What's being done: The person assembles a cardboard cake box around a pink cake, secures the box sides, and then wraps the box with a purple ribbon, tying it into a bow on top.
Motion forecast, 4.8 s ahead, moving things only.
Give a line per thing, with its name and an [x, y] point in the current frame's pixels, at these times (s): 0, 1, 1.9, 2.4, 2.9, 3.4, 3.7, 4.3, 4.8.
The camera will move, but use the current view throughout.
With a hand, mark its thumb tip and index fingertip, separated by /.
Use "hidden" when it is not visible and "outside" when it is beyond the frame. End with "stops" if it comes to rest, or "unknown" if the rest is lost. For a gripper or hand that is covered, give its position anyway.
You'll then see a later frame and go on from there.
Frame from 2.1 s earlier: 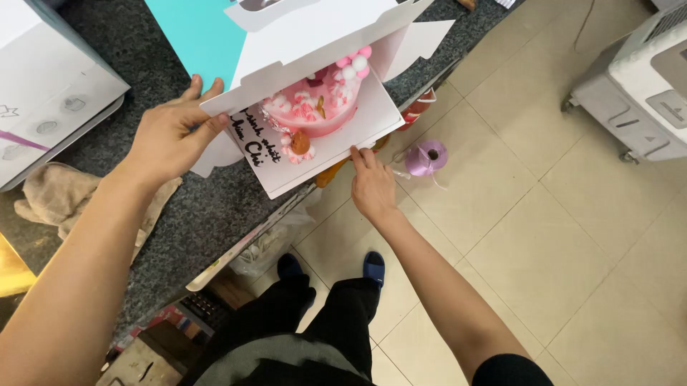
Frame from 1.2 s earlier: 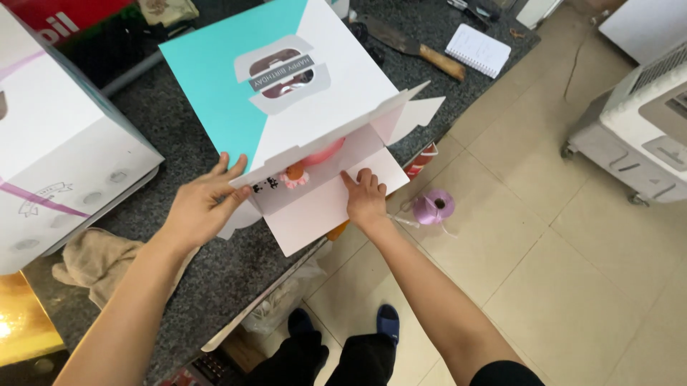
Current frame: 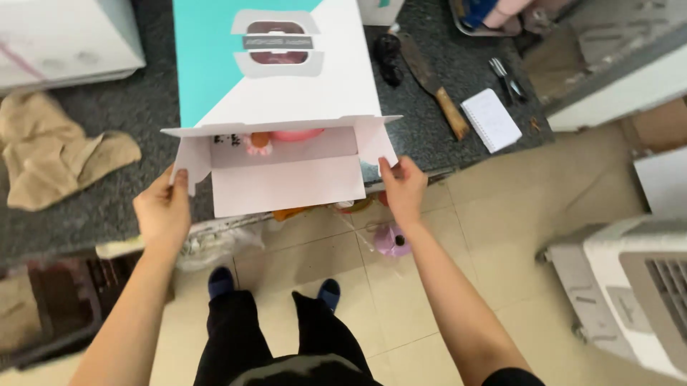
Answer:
white and teal cake box: [279, 80] [275, 160] [271, 197] [266, 210] [271, 201] [279, 187] [283, 193] [279, 193] [276, 216]
left hand: [183, 172]/[180, 160] [220, 235]/[177, 171] [201, 226]/[179, 205] [195, 225]/[182, 219] [206, 223]/[197, 201] [223, 201]/[211, 184] [226, 196]/[214, 180] [246, 191]/[241, 180] [189, 249]/[180, 245]
right hand: [381, 161]/[388, 166] [399, 191]/[377, 155] [350, 196]/[346, 170] [345, 195]/[353, 183] [347, 188]/[351, 165] [344, 175]/[349, 162] [286, 199]/[290, 185] [293, 194]/[295, 184] [367, 201]/[369, 183]

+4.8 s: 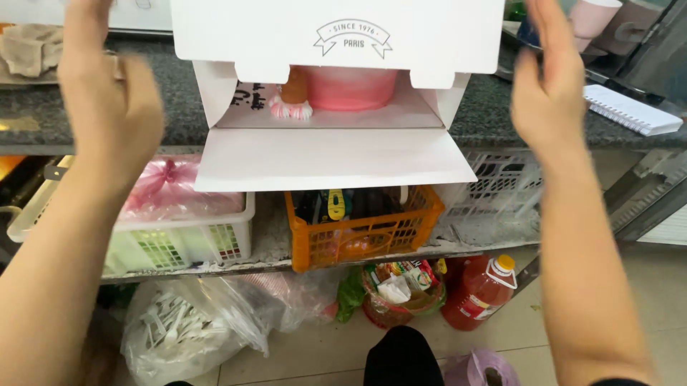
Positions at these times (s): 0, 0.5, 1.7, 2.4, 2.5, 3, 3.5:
white and teal cake box: [335, 48] [337, 47] [342, 49] [349, 49] stops
left hand: [150, 56]/outside [236, 136]/[214, 66] [226, 77]/[227, 69] [230, 77]/[236, 70] [231, 78]/[237, 70] [228, 81]/[234, 65] [225, 89]/[223, 67]
right hand: [505, 62]/[511, 9] [453, 134]/[452, 89] [271, 89]/[265, 6] [274, 82]/[238, 22] [271, 77]/[234, 17] [267, 72]/[233, 24] [269, 63]/[234, 23]

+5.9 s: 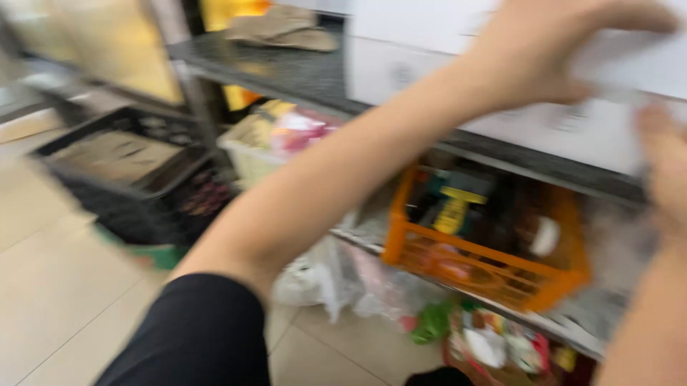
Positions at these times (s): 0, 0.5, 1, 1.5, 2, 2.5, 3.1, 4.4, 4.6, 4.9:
white and teal cake box: [505, 64] [488, 58] [471, 50] [467, 46] [467, 40] [456, 34] [461, 53] [488, 39] stops
left hand: [587, 86]/[647, 18] [562, 107]/[645, 12] [544, 94]/outside [554, 97]/[644, 16] [575, 80]/[649, 32] [535, 141]/[667, 34] [563, 125]/[652, 32] outside outside outside
right hand: [647, 123]/[652, 118] [625, 104]/[632, 81] [607, 106]/[610, 82] [611, 100]/[616, 79] [626, 92]/[634, 63] [664, 93]/[685, 54] [625, 185]/[662, 140] outside outside unknown

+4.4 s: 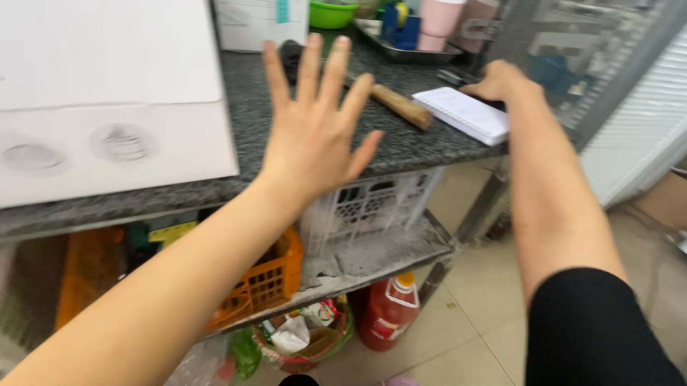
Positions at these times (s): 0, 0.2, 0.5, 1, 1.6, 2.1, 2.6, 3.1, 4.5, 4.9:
white and teal cake box: [102, 91] [102, 91] [102, 91] outside outside outside outside outside outside outside
black stapler: [472, 84] [483, 50] [492, 9] [245, 90] [196, 112] [184, 113] outside hidden outside outside
left hand: [377, 129]/[363, 73] [383, 126]/[366, 73] [370, 147]/[371, 101] [8, 61]/outside [83, 164]/outside [93, 163]/outside outside unknown
right hand: [463, 91]/[489, 81] [476, 63]/[511, 39] outside [260, 107]/[289, 78] [211, 118]/[265, 105] [200, 125]/[256, 98] outside/[56, 115] unknown

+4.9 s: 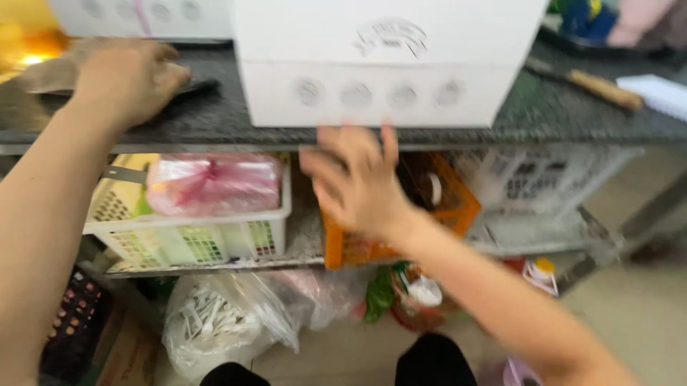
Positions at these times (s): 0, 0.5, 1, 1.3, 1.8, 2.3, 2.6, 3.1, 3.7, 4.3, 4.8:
black stapler: [182, 91] hidden hidden hidden hidden hidden [110, 75] stops
purple ribbon: [517, 373] [517, 373] [517, 373] [604, 373] [628, 347] outside hidden hidden hidden hidden outside
left hand: [185, 73]/[161, 56] [439, 351]/[449, 339] [481, 378]/[487, 374] [489, 375]/[491, 374] [523, 359]/[533, 381] [573, 105]/[547, 135] unknown
right hand: [319, 183]/[309, 156] [529, 380]/[525, 371] outside [536, 385]/outside outside [519, 147]/[523, 113] outside unknown

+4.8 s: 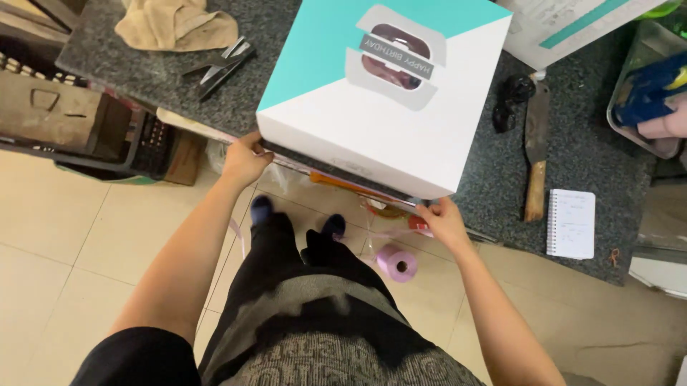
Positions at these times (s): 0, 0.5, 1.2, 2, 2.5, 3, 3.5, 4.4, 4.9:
white and teal cake box: [384, 86] [385, 74] [381, 82] [384, 77] [388, 61] stops
purple ribbon: [343, 184] [395, 208] [387, 204] [390, 217] [396, 213] [271, 48] outside outside [528, 74]
left hand: [272, 156]/[266, 133] [262, 138]/[262, 132] [260, 142]/[263, 137] [296, 91]/[293, 84] [308, 52]/[300, 34] [257, 39]/[244, 44] outside outside outside
right hand: [420, 205]/[427, 196] [430, 189]/[429, 185] [421, 187]/[426, 177] [438, 160]/[441, 157] [448, 125]/[452, 127] [488, 114]/[485, 126] [631, 35]/[619, 54] [511, 42]/[492, 45] [577, 77]/[542, 63]

